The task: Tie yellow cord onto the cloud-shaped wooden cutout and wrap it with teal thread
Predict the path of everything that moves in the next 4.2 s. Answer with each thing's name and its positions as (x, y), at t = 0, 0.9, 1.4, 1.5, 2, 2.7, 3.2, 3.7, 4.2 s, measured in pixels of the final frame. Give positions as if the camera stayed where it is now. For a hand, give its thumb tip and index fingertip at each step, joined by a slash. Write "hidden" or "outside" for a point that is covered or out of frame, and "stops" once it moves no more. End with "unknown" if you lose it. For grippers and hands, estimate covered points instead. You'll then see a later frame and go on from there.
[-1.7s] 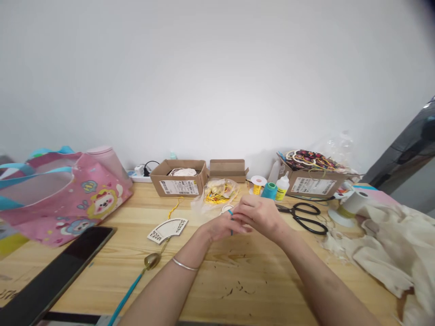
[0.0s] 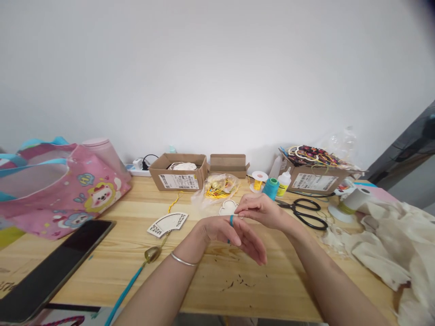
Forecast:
teal thread loop: (232, 222) (235, 231) (235, 230) (235, 229) (232, 225) (191, 189) (192, 192) (188, 190) (213, 184)
left hand: (239, 247)/(266, 255) (241, 265)/(278, 266) (243, 260)/(275, 265) (244, 259)/(275, 265) (249, 239)/(274, 258) (180, 174)/(186, 162) (187, 176)/(193, 167) (191, 175)/(197, 166) (208, 149)/(230, 140)
right hand: (239, 216)/(234, 216) (237, 222)/(233, 221) (237, 222)/(233, 220) (236, 221)/(233, 220) (237, 217)/(234, 217) (256, 192)/(253, 196) (323, 5)/(290, 69) unknown

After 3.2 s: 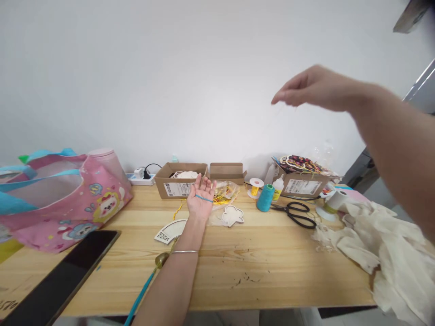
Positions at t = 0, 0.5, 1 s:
teal thread loop: (204, 198) (204, 196) (223, 191)
left hand: (194, 184)/(200, 175) (198, 183)/(204, 174) (220, 161)/(236, 153)
right hand: (303, 70)/(282, 101) outside/(358, 44) (236, 167)/(217, 169)

